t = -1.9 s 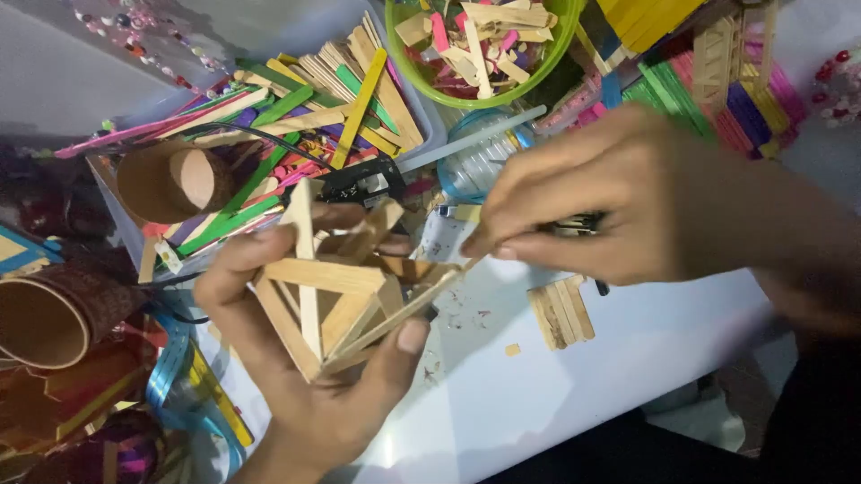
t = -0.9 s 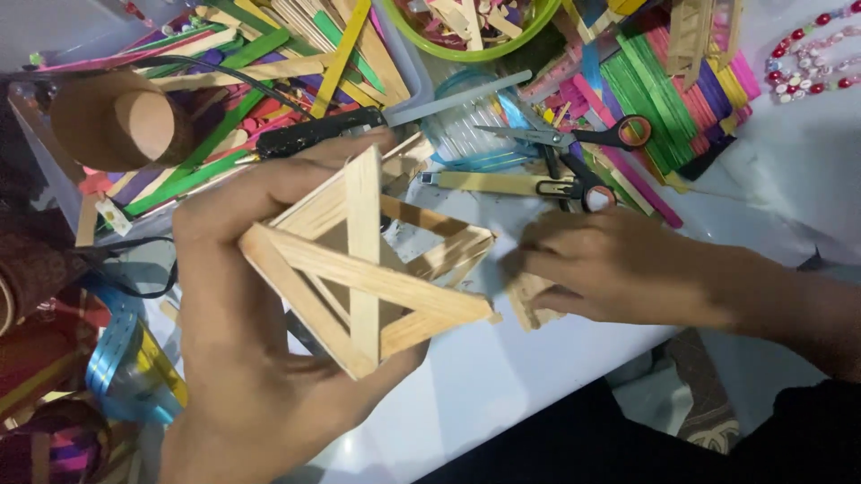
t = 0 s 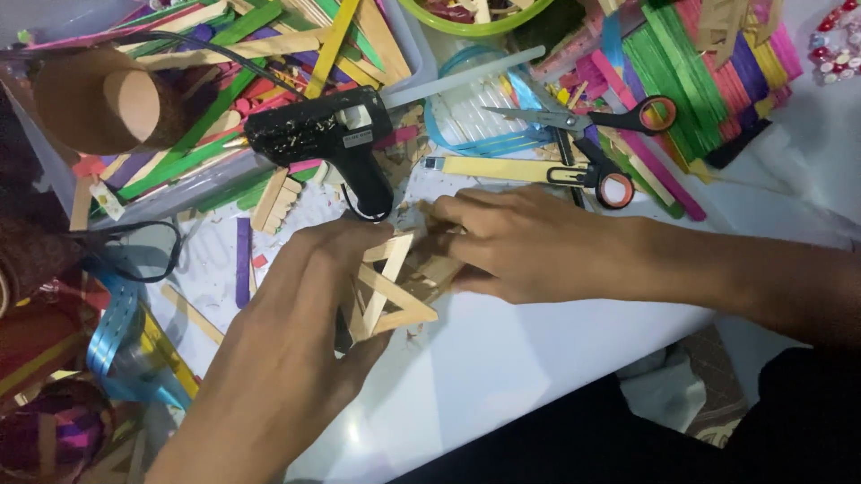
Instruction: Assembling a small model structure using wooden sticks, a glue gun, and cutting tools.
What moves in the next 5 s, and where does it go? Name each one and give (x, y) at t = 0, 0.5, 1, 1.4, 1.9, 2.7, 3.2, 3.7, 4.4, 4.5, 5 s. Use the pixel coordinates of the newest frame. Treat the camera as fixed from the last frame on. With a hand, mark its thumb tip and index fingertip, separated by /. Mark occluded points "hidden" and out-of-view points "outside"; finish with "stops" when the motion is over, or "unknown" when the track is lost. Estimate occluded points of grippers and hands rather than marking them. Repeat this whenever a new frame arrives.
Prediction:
wooden stick model structure: (394, 285) (408, 260) (438, 236) stops
yellow utility knife: (509, 169) (509, 169) (509, 169) (509, 169) (509, 169) (631, 288) (527, 272) (514, 262) (513, 253) (514, 252) (528, 254)
left hand: (373, 343)/(385, 231) (360, 290)/(414, 220) (364, 268)/(459, 215) (407, 260)/(460, 214) (377, 270)/(462, 218) (340, 278)/(465, 217) (342, 278)/(464, 216) (343, 276)/(465, 217) (346, 279)/(468, 216) (356, 275)/(466, 217) (362, 275)/(469, 214)
right hand: (451, 289)/(450, 250) (458, 239)/(446, 221) (493, 242)/(442, 176) (531, 161)/(511, 118) (569, 155)/(564, 124) (634, 268)/(671, 296) (563, 295)/(518, 257) (550, 274)/(514, 250) (542, 270)/(528, 239) (539, 259)/(533, 239) (555, 275)/(558, 244)

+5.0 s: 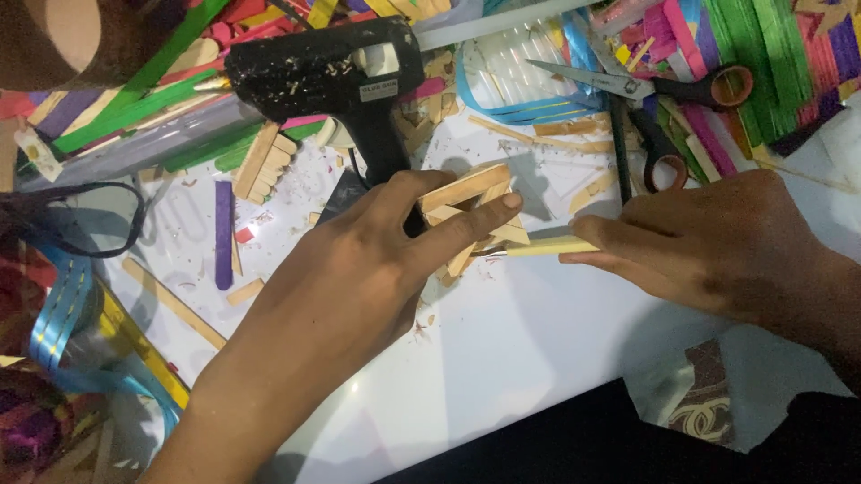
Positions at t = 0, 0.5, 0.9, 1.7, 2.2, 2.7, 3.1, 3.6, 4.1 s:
left hand: (369, 262)/(508, 198) (385, 257)/(505, 196) (377, 263)/(511, 198) (382, 260)/(507, 199) (386, 267)/(510, 196) (388, 264)/(508, 199) (392, 257)/(505, 197) (382, 268)/(503, 196) (380, 265)/(507, 195)
right hand: (583, 267)/(593, 234) (567, 259)/(556, 231) (566, 257)/(574, 236) (563, 257)/(561, 234) (570, 269)/(565, 241) (561, 259)/(551, 232) (566, 258)/(558, 228) (567, 263)/(558, 228) (577, 257)/(573, 230)

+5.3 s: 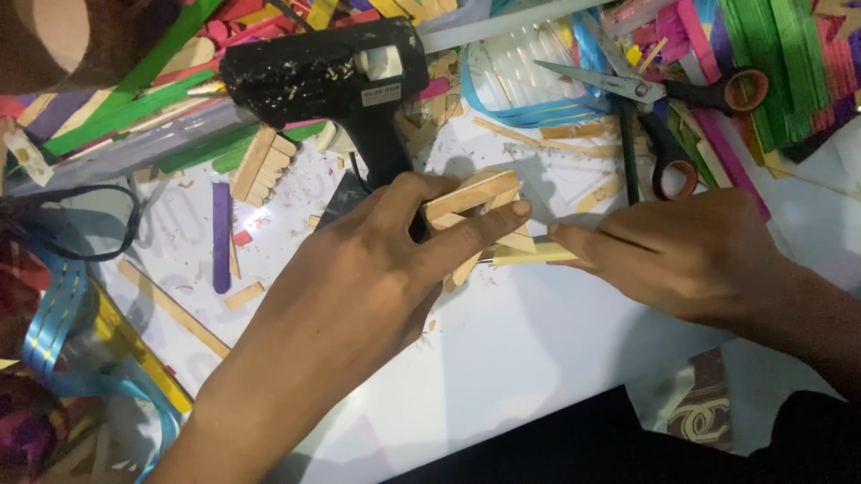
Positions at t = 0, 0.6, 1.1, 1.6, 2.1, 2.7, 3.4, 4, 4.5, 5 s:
wooden stick model structure: (478, 223) (478, 222) (477, 221) (486, 231) (545, 293) (525, 291) (408, 271) (380, 304) (322, 92) (306, 76)
yellow utility knife: (549, 251) (547, 252) (564, 252) (636, 197) (602, 119) (602, 119) (602, 119) (602, 119) hidden hidden
black sandpaper piece: (344, 202) (344, 202) (344, 202) (344, 202) (344, 202) (344, 202) (301, 312) (822, 227) (408, 177) (423, 126)
left hand: (389, 268)/(515, 205) (393, 270)/(514, 204) (396, 278)/(511, 205) (451, 292)/(461, 140) (489, 279)/(534, 225) (539, 377)/(532, 280) (382, 336)/(376, 260) (370, 440)/(401, 282) (425, 252)/(300, 194) (427, 242)/(279, 157)
right hand: (560, 259)/(555, 233) (566, 256)/(555, 229) (587, 268)/(578, 231) (653, 211)/(628, 179) (656, 240)/(654, 196) (589, 357)/(592, 308) (368, 240)/(318, 154) (838, 267)/(776, 198) unknown

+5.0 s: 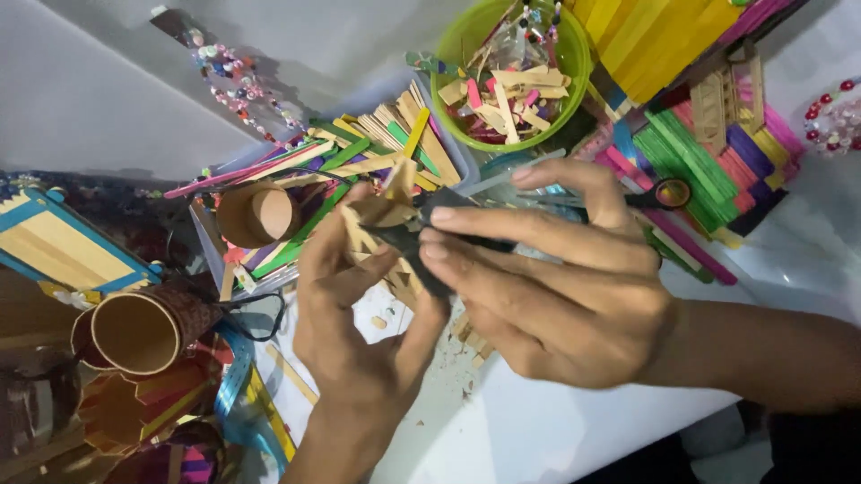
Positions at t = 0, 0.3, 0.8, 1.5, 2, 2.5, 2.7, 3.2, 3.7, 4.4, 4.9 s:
wooden stick model structure: (390, 235) (394, 232) (374, 234) (377, 231) (407, 232) (429, 321) (430, 321) (434, 307) (443, 320) (438, 311) (445, 296)
black sandpaper piece: (433, 245) (420, 249) (409, 264) (411, 256) (509, 181) (441, 279) (427, 283) (430, 249) (411, 271) (398, 252) (430, 219)
left hand: (434, 286)/(382, 260) (439, 277)/(390, 263) (439, 282)/(371, 254) (433, 279)/(374, 263) (416, 277)/(365, 249) (420, 321)/(392, 269) (434, 309)/(417, 267) (417, 302)/(392, 273) (432, 307)/(421, 271) (423, 296)/(400, 250) (414, 294)/(398, 270)
right hand: (464, 259)/(423, 256) (480, 267)/(426, 253) (466, 267)/(418, 262) (473, 251)/(417, 251) (577, 184)/(535, 176) (497, 281)/(438, 281) (504, 284)/(431, 282) (493, 265)/(444, 250) (472, 272)/(419, 262) (454, 257)/(405, 242) (486, 240)/(456, 217)

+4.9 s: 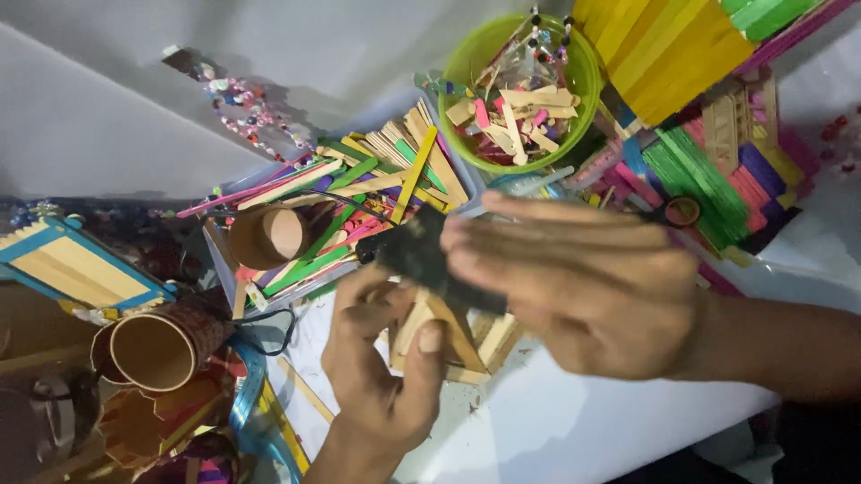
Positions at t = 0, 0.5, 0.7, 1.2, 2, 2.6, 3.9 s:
wooden stick model structure: (451, 329) (433, 340) (448, 337) (432, 334) (490, 313) (483, 295) (487, 303)
black sandpaper piece: (437, 262) (433, 305) (467, 263) (455, 281) (554, 259) (497, 307) (499, 234)
left hand: (420, 329)/(404, 301) (406, 337)/(385, 279) (425, 341)/(407, 301) (408, 348)/(388, 301) (474, 350)/(448, 309) (488, 354)/(478, 330) (461, 330)/(439, 300)
right hand: (492, 281)/(462, 261) (495, 315)/(462, 292) (541, 280)/(491, 245) (533, 308)/(483, 280) (576, 291)/(522, 269) (508, 334)/(507, 328) (533, 327)/(516, 271)

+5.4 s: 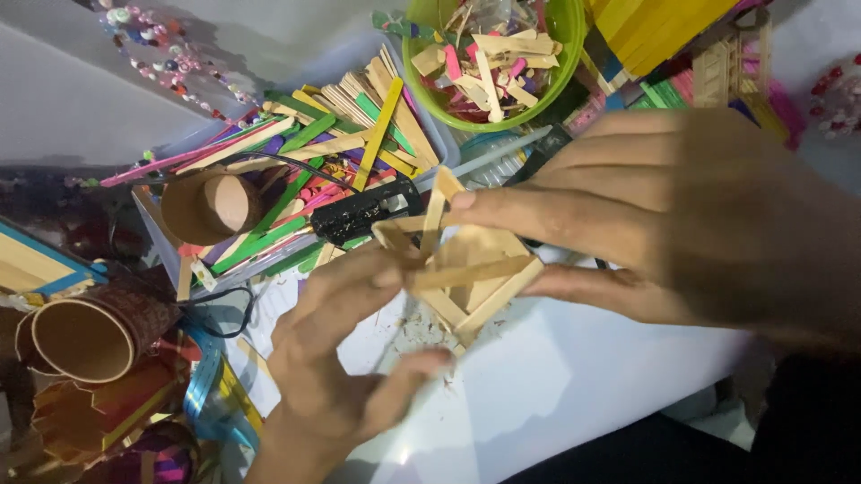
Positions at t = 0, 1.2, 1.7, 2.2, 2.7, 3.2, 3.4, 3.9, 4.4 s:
wooden stick model structure: (457, 262) (452, 302) (436, 334) (477, 362) (474, 341) (452, 341) stops
black sandpaper piece: (545, 155) hidden hidden (521, 212) stops
plain wooden craft stick: (256, 359) (256, 359) (256, 359) (256, 359) (256, 359) (256, 359) (256, 359) (280, 381) (352, 372)
left hand: (454, 357)/(386, 282) (497, 372)/(399, 281) (445, 416)/(374, 307) (468, 426)/(431, 345) (468, 384)/(467, 370) (448, 404)/(430, 356) (313, 375)/(312, 368) (280, 404)/(273, 383) (358, 375)/(360, 369)
right hand: (529, 289)/(468, 210) (504, 315)/(445, 248) (482, 380)/(435, 262) (507, 399)/(465, 314) (398, 180)/(378, 146) (376, 129)/(392, 136) (373, 116)/(383, 133) (362, 94)/(444, 99) (558, 252)/(511, 191)

